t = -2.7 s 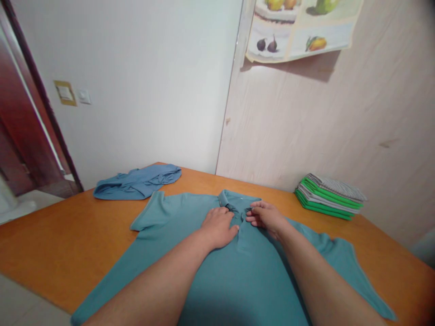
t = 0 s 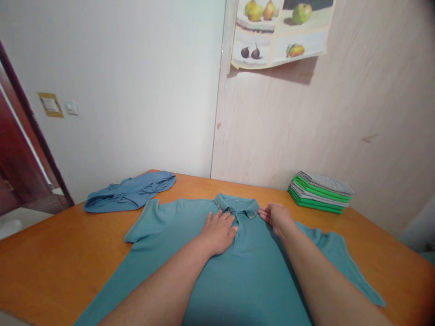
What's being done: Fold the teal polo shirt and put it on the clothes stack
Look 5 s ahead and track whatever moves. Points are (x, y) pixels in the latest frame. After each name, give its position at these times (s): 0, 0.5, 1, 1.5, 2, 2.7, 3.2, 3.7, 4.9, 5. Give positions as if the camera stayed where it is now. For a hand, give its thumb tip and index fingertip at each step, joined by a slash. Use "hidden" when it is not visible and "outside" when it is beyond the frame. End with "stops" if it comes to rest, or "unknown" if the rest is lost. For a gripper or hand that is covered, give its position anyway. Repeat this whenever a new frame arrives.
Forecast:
teal polo shirt: (237, 272) (236, 275) (235, 276) (234, 280) (233, 284) (236, 288) (236, 288) (237, 287) (234, 284) (233, 283)
left hand: (238, 229)/(237, 219) (228, 227)/(232, 229) (231, 235)/(236, 232) (231, 234)/(236, 233) (232, 232)/(241, 233) (234, 233)/(240, 234) (236, 233)/(238, 235) (238, 231)/(240, 234) stops
right hand: (264, 208)/(265, 205) (251, 214)/(251, 213) (246, 226)/(245, 226) (243, 234)/(244, 235) (242, 234)/(244, 236) (244, 235)/(247, 236) (245, 233)/(247, 235) (245, 232)/(246, 233) (242, 234)/(244, 234) (242, 234)/(244, 234)

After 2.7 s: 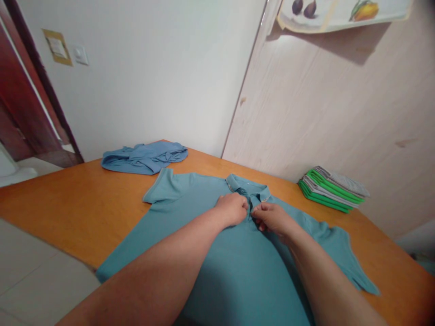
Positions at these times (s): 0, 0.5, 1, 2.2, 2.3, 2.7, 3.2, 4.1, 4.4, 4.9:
left hand: (242, 211)/(247, 213) (245, 211)/(246, 214) (246, 210)/(248, 213) (248, 208)/(249, 212) (247, 209)/(249, 212) (246, 210)/(246, 202) (247, 211)/(245, 200) (239, 211)/(246, 203) (237, 205)/(241, 204) (243, 205)/(245, 201)
right hand: (253, 214)/(255, 215) (254, 213)/(255, 215) (254, 212)/(255, 213) (252, 213)/(253, 213) (252, 213)/(253, 213) (251, 214)/(252, 213) (249, 214)/(251, 213) (253, 209)/(254, 213) (259, 206)/(259, 208) (249, 208)/(244, 203)

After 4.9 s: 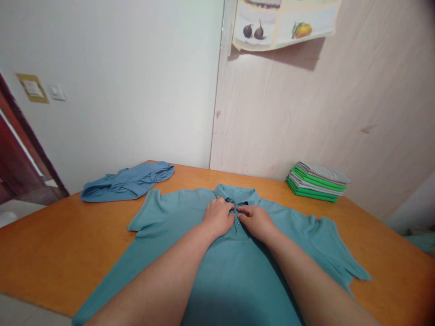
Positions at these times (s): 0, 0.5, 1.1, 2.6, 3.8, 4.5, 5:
left hand: (233, 214)/(236, 209) (233, 216)/(233, 211) (230, 217)/(233, 216) (232, 219)/(236, 219) (236, 216)/(238, 220) (236, 213)/(240, 216) (239, 212)/(240, 213)
right hand: (240, 215)/(234, 211) (244, 212)/(238, 209) (243, 217)/(240, 218) (244, 216)/(246, 219) (245, 214)/(246, 217) (245, 215)/(244, 214) (242, 216)/(242, 215)

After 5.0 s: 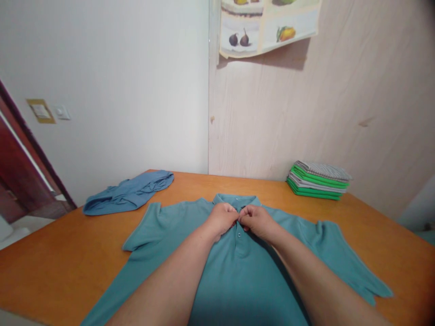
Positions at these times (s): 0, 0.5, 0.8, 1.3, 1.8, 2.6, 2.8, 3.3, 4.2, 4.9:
left hand: (237, 217)/(238, 219) (234, 219)/(232, 213) (235, 218)/(230, 210) (239, 215)/(231, 209) (237, 216)/(230, 208) (238, 216)/(230, 206) (238, 218)/(232, 207) (230, 219)/(237, 210) stops
right hand: (241, 221)/(241, 220) (239, 223)/(240, 219) (239, 223)/(239, 219) (238, 223)/(239, 220) (239, 221)/(239, 219) (238, 219)/(239, 220) (240, 219)/(240, 221) (241, 219)/(242, 222) (245, 211)/(242, 206) (244, 210)/(240, 206)

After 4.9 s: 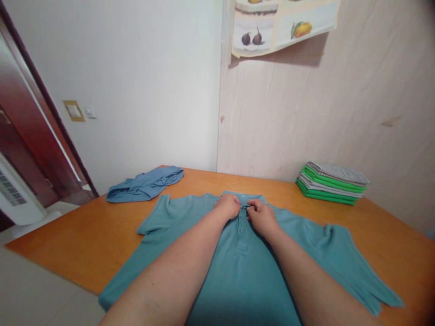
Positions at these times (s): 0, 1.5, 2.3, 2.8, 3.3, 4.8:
left hand: (238, 209)/(241, 209) (242, 208)/(245, 209) (248, 205)/(242, 200) (246, 206)/(240, 199) (245, 209)/(247, 198) (233, 199)/(234, 197)
right hand: (250, 208)/(247, 203) (248, 205)/(248, 209) (245, 209)/(247, 212) (245, 207)/(247, 209) (249, 207)/(251, 212) (259, 209)/(262, 203)

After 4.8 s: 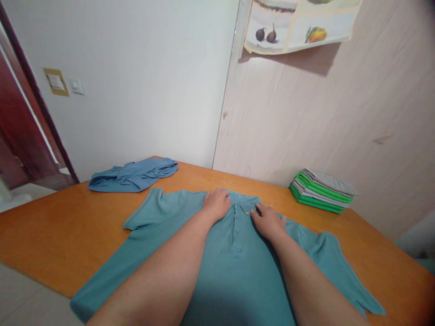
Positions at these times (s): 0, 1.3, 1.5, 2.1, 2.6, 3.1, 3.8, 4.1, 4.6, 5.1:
teal polo shirt: (236, 269) (231, 263) (231, 263) (226, 260) (226, 257) (224, 257) (224, 256) (224, 256) (223, 256) (226, 262)
left hand: (228, 199)/(228, 196) (230, 204)/(228, 196) (230, 201)/(226, 195) (221, 187)/(220, 190) (225, 192)/(223, 192) (229, 188)/(226, 185) (235, 196)/(235, 193) (238, 196)/(238, 194) (245, 196)/(243, 194) (227, 179)/(227, 181)

